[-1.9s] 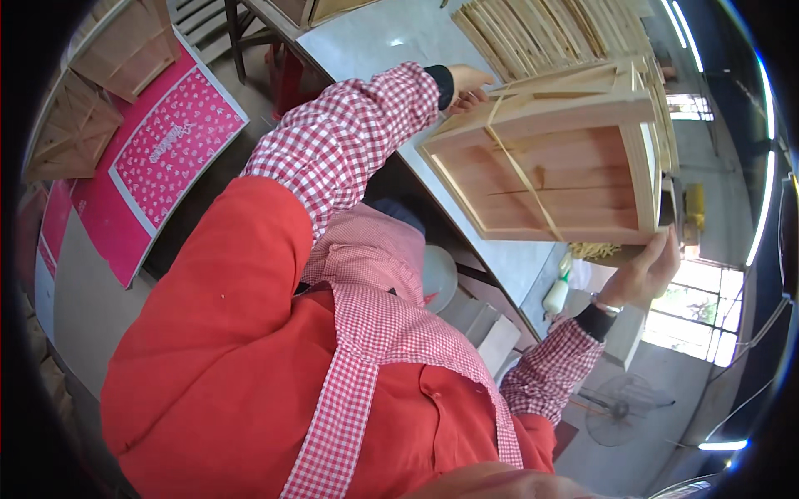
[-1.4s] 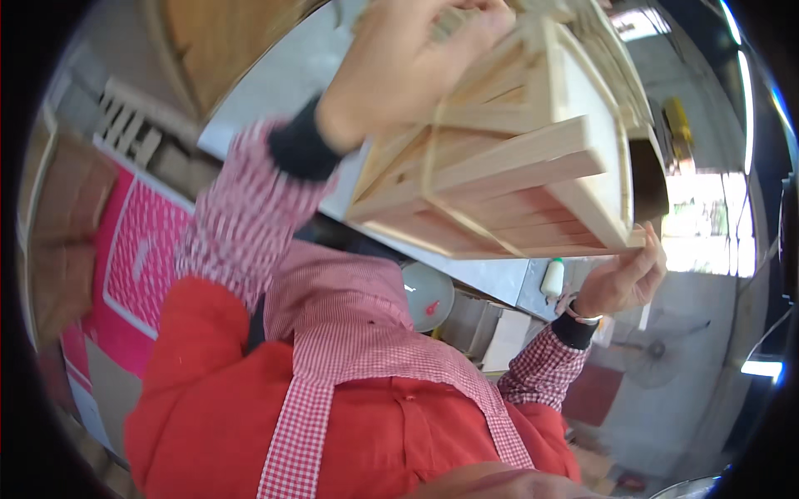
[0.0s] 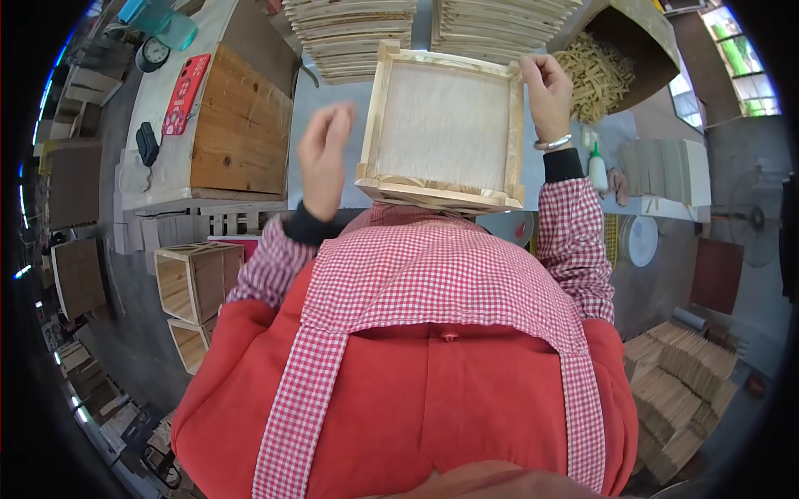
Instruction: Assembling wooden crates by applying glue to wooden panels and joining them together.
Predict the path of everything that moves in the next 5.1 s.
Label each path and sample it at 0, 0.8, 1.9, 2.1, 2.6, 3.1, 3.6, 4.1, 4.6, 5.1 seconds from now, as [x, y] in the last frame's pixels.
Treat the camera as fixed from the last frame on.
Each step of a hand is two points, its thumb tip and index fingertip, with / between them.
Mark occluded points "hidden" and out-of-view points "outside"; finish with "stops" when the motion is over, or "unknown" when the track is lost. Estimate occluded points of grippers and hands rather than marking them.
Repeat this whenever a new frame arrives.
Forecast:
tapered wooden crate: [443, 131] [437, 118] [434, 116] [425, 109] [445, 105] [431, 114] [422, 111] [424, 112] [430, 107] [437, 120]
left hand: [338, 118]/[351, 111] [374, 41]/[384, 46] [331, 123]/[344, 117] [354, 40]/[366, 38] [383, 31]/[400, 40] [374, 31]/[395, 41] [355, 39]/[373, 46] [366, 33]/[386, 44] [342, 123]/[356, 118] [446, 67]/[446, 35]
right hand: [523, 61]/[521, 66] [512, 50]/[510, 53] [509, 51]/[509, 66] [507, 50]/[508, 66] [515, 48]/[517, 64] [513, 46]/[511, 62] [519, 56]/[514, 59] [518, 157]/[514, 162] [521, 56]/[518, 67] [504, 55]/[502, 63]

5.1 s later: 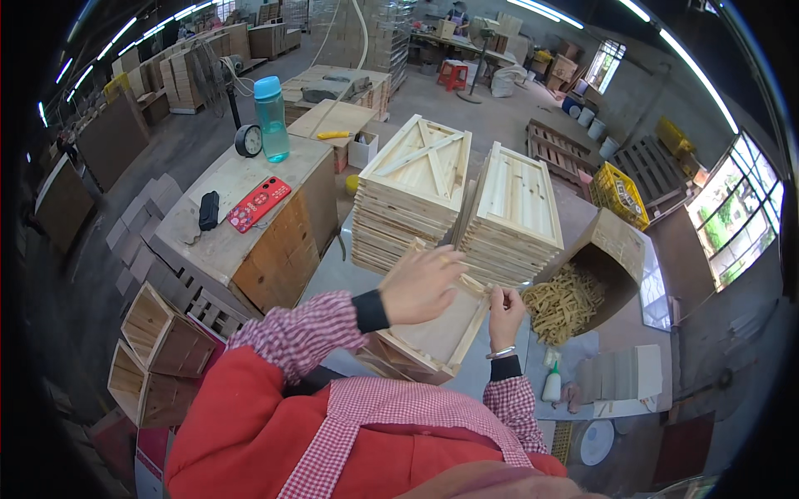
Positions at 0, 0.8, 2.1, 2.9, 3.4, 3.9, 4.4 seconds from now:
tapered wooden crate: [432, 327] [422, 328] [421, 311] [420, 315] [421, 316] [427, 306] [437, 314]
left hand: [453, 293]/[461, 270] [471, 289]/[467, 285] [399, 237]/[408, 244] [395, 238]/[403, 242] [395, 241]/[407, 249] [364, 275]/[373, 279] [405, 233]/[414, 239]
right hand: [496, 288]/[493, 294] [487, 289]/[495, 298] [491, 269]/[492, 282] [496, 288]/[491, 292] [468, 368]/[469, 373] [506, 293]/[504, 305] [502, 270]/[501, 280]

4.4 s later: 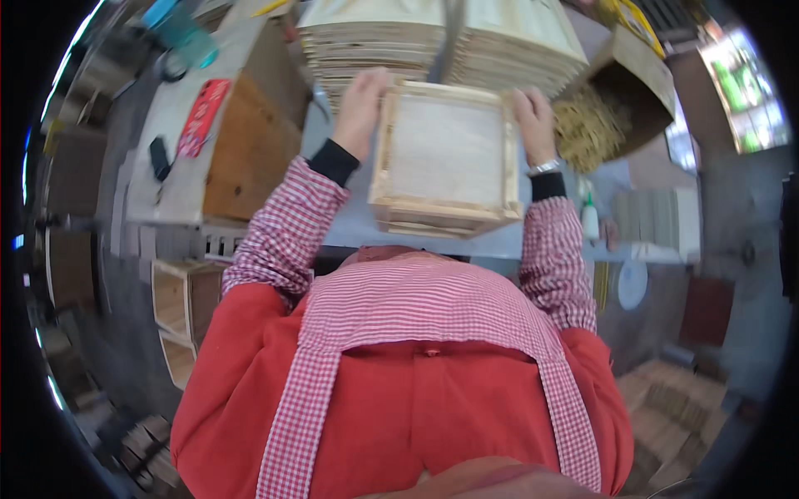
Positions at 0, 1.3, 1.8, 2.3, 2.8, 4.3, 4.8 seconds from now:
tapered wooden crate: [446, 157] [416, 165] [443, 157] [443, 157] [443, 157] [433, 158] [436, 162]
tan rubber band: hidden hidden [577, 118] [446, 137] [443, 144] [506, 152] [389, 220]
left hand: [377, 72]/[391, 76] [368, 78]/[386, 92] [446, 95]/[431, 36] [383, 138]/[365, 137] [370, 160]/[367, 150] [459, 231]/[460, 193] [491, 208]/[477, 208]
right hand: [514, 92]/[515, 104] [566, 156]/[565, 165] [570, 99]/[576, 107] [500, 158]/[522, 153] [534, 165]/[547, 163] [493, 216]/[500, 190] [509, 175]/[512, 173]

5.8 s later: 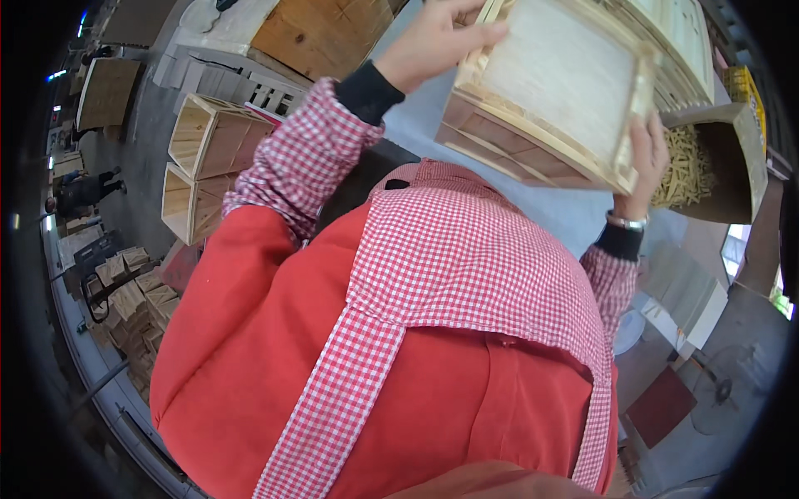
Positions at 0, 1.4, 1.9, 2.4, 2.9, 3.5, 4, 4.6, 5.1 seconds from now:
tapered wooden crate: [549, 94] [544, 96] [464, 103] stops
tan rubber band: [506, 156] [533, 123] hidden hidden hidden hidden hidden hidden hidden
left hand: [498, 30]/[504, 34] [512, 67]/[502, 66] [349, 226]/[349, 230] [362, 230]/[360, 237] [387, 213]/[385, 217] [387, 214]/[384, 219] [385, 221]/[383, 223] [385, 223]/[383, 227] [365, 202]/[362, 205]
right hand: [625, 119]/[627, 102] [645, 142]/[654, 126] [620, 93]/[621, 72] [622, 79]/[639, 53] [630, 55]/[634, 21] [664, 32]/outside [646, 22]/outside [608, 21]/[592, 11] [625, 139]/[644, 122]

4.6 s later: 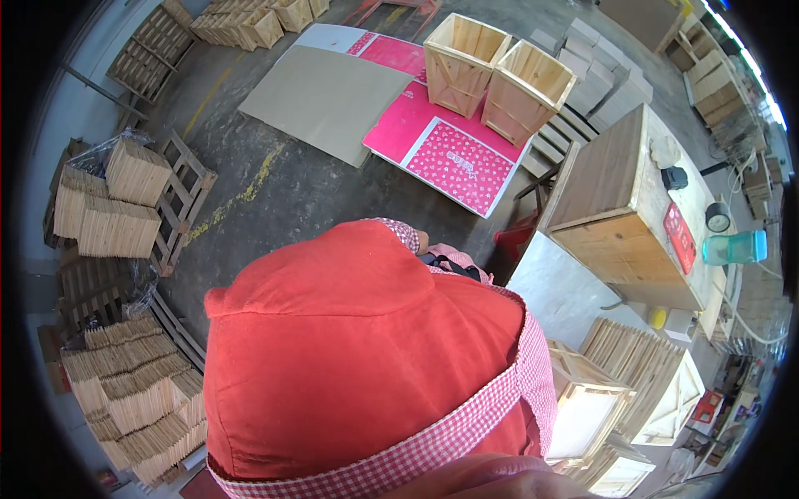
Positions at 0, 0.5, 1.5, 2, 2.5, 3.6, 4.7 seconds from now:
tapered wooden crate: [586, 407] [586, 407] [570, 451] [538, 456] [547, 354] [542, 471] [605, 395]
left hand: [417, 253]/[413, 249] [444, 239]/[439, 234] [598, 387]/[589, 386] [587, 377]/[582, 377] [547, 293]/[551, 282] [603, 411]/[580, 425] [585, 391]/[578, 398]
right hand: [595, 450]/[600, 438] [516, 469]/[528, 479] [517, 453]/[520, 458] [519, 462]/[530, 470] [490, 430]/[491, 419] [447, 485]/[468, 481] [543, 409]/[564, 405]

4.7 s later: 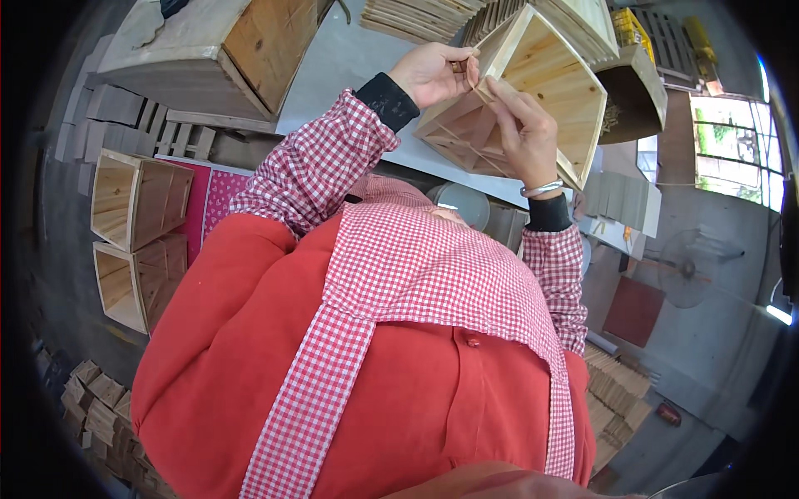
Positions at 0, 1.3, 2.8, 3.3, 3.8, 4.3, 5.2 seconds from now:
tapered wooden crate: [524, 100] [536, 97] [531, 100] [533, 98] [525, 98] [529, 109] [537, 83]
tan rubber band: [478, 87] [496, 54] [562, 123] [565, 111] [553, 128] [583, 137] [558, 125]
left hand: [466, 47]/[476, 53] [522, 18]/[514, 18] [573, 83]/[577, 65] [578, 97]/[571, 67] [582, 97]/[576, 71] [604, 109]/[589, 88] [587, 193]/[589, 164]
right hand: [499, 107]/[492, 82] [490, 112]/[488, 88] [586, 105]/[567, 110] [572, 104]/[559, 107] [583, 98]/[576, 98] [575, 154]/[571, 142] [554, 179]/[559, 163]

